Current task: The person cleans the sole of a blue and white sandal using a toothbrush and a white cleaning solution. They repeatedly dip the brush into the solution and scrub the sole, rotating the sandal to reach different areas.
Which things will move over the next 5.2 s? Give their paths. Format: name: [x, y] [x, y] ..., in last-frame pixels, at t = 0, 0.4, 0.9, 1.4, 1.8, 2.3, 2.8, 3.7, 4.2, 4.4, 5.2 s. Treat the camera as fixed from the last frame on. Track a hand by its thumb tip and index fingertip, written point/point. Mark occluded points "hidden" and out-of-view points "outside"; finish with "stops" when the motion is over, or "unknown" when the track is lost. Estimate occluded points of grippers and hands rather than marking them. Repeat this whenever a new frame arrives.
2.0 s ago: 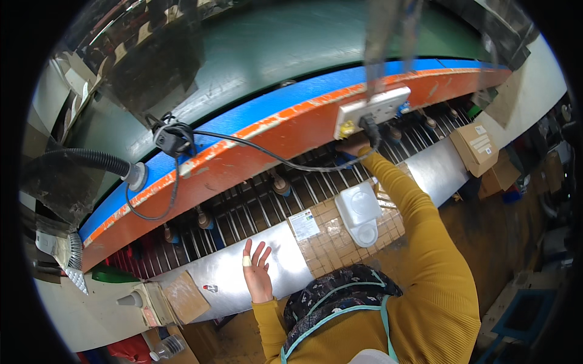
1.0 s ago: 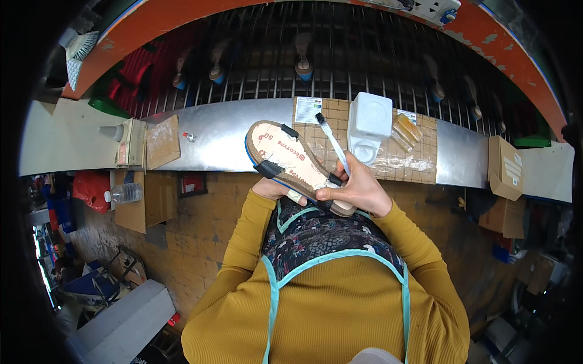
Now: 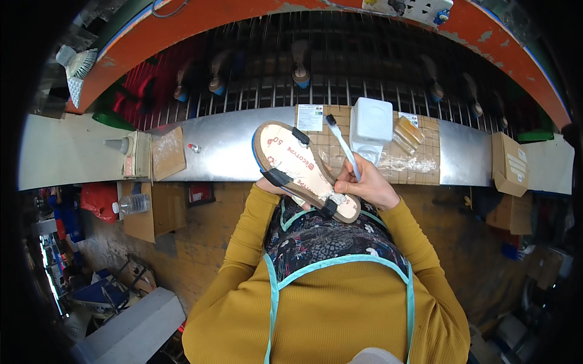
blue and white sandal with black straps: [304, 170] [305, 175] [316, 176] [314, 176] [313, 171] [205, 152] [162, 144] [312, 152] [272, 152] [266, 164] [298, 166]
pale blue toothbrush: [343, 145] [352, 125] [333, 106] [322, 121] [363, 102] [380, 165] [381, 161] [394, 154] [382, 169] [378, 161] [381, 164]
left hand: [303, 183]/[304, 143] [299, 186]/[307, 148] [310, 159]/[325, 136] [320, 187]/[331, 136] [311, 205]/[320, 154] [202, 236]/[171, 105] [190, 234]/[133, 136] [332, 155]/[291, 110] [297, 144]/[250, 110] [301, 148]/[275, 124] [319, 160]/[272, 136]
right hand: [330, 187]/[344, 171] [332, 161]/[346, 159] [314, 146]/[330, 136] [303, 190]/[327, 152] [345, 139]/[359, 132] [387, 170]/[390, 170] [386, 165]/[389, 166] [400, 162]/[406, 159] [390, 175]/[392, 175] [386, 166]/[388, 166] [388, 171]/[388, 172]

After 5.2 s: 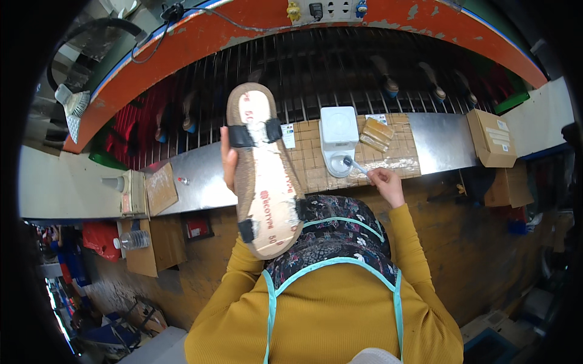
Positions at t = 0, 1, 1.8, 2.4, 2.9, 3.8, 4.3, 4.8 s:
blue and white sandal with black straps: [264, 171] [282, 152] [271, 155] [274, 158] [264, 151] [258, 145] [260, 138] [260, 134]
pale blue toothbrush: [360, 168] [312, 110] [310, 96] [317, 110] [315, 122] [295, 114] [304, 124] [306, 142]
left hand: [283, 164]/[237, 148] [290, 142]/[263, 135] [272, 140]/[257, 133] [282, 146]/[259, 133] [273, 141]/[244, 130] [262, 136]/[241, 129] [264, 127]/[242, 118] [264, 121]/[239, 111]
right hand: [367, 173]/[369, 175] [322, 121]/[324, 108] [320, 101]/[322, 85] [325, 117]/[327, 100] [327, 132]/[329, 119] [313, 122]/[315, 107] [317, 131]/[317, 114] [317, 148]/[318, 133]

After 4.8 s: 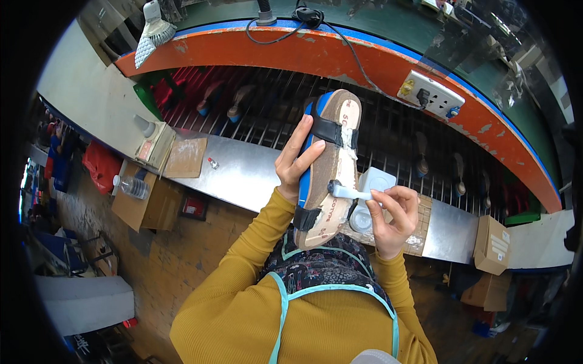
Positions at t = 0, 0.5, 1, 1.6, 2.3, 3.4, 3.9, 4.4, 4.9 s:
blue and white sandal with black straps: [328, 170] [328, 169] [329, 168] [324, 164] hidden [318, 158] [321, 157] [320, 159] [312, 160]
pale blue toothbrush: [358, 195] [352, 209] [357, 204] [364, 189] [354, 196] [356, 197] [352, 199] [342, 212] [337, 194]
right hand: [363, 203]/[372, 193] [361, 212]/[370, 204] [370, 205]/[379, 196] [374, 200]/[376, 193] [361, 207]/[366, 199] [363, 208]/[368, 201] [359, 210]/[367, 202] [351, 216]/[361, 207] [344, 209]/[354, 198]

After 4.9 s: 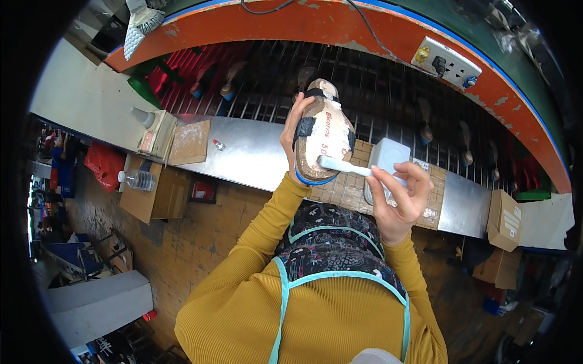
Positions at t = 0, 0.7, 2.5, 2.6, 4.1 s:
blue and white sandal with black straps: [323, 134] [316, 142] [344, 159] [343, 159] [350, 166]
pale blue toothbrush: [353, 169] [358, 173] [359, 216] [362, 218] [398, 180]
left hand: [341, 139]/[318, 102] [337, 144]/[319, 101] [364, 162]/[351, 123] [363, 162]/[349, 123] [332, 145]/[352, 151]
right hand: [361, 184]/[371, 173] [364, 188]/[374, 178] [373, 215]/[383, 207] [374, 218]/[384, 209] [404, 190]/[412, 182]

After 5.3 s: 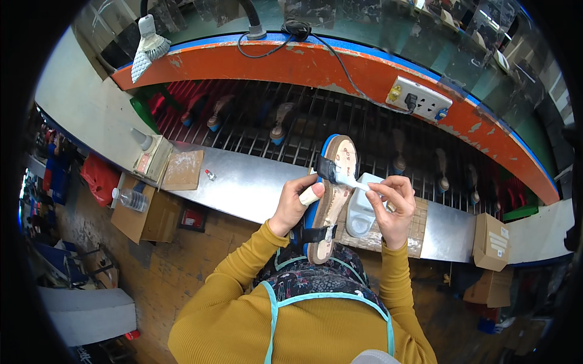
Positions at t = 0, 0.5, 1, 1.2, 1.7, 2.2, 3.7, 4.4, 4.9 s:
blue and white sandal with black straps: [328, 198] [327, 197] [331, 196] [331, 194] [333, 188] [330, 184] [319, 176] [322, 174] [317, 166]
pale blue toothbrush: [359, 186] [357, 195] [359, 180] [359, 183] [359, 190] [355, 199] [348, 217] [352, 211] [357, 204]
left hand: [322, 185]/[327, 186] [310, 167]/[331, 172] [322, 177]/[332, 184] [321, 172]/[333, 180] [320, 157]/[337, 170] [320, 152]/[335, 164] [298, 149]/[321, 153] [306, 149]/[322, 157] [297, 143]/[313, 143]
right hand: [368, 193]/[371, 185] [364, 201]/[367, 194] [367, 194]/[373, 185] [364, 192]/[370, 185] [362, 198]/[370, 189] [360, 206]/[366, 198] [356, 224]/[359, 218] [358, 219]/[364, 210] [365, 214]/[371, 207]

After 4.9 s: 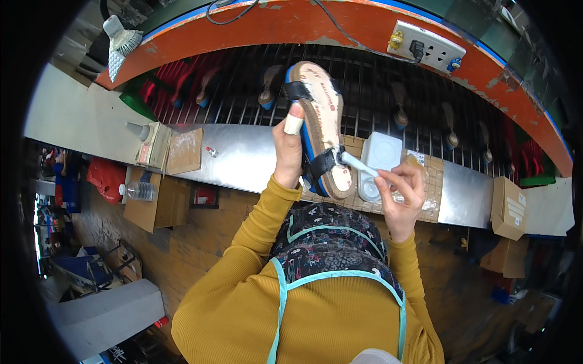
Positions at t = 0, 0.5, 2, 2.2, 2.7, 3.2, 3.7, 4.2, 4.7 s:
blue and white sandal with black straps: [317, 129] [299, 123] [307, 132] [311, 134] [323, 137] [328, 140] [330, 137] [325, 132] [321, 134]
pale blue toothbrush: [366, 169] [357, 176] [341, 194] [337, 208] [351, 197] [354, 195] [357, 191] [357, 203] [355, 199]
left hand: [289, 107]/[311, 104] [285, 118]/[292, 107] [271, 100]/[308, 97] [276, 98]/[315, 96] [292, 99]/[330, 101] [299, 102]/[338, 106] [300, 101]/[338, 105] [296, 96]/[330, 98] [297, 102]/[324, 106]
right hand: [376, 180]/[381, 172] [369, 189]/[374, 181] [355, 200]/[357, 191] [353, 206]/[355, 197] [358, 200]/[364, 191] [359, 196]/[366, 187] [358, 195]/[365, 185] [363, 203]/[370, 193] [363, 203]/[368, 195]

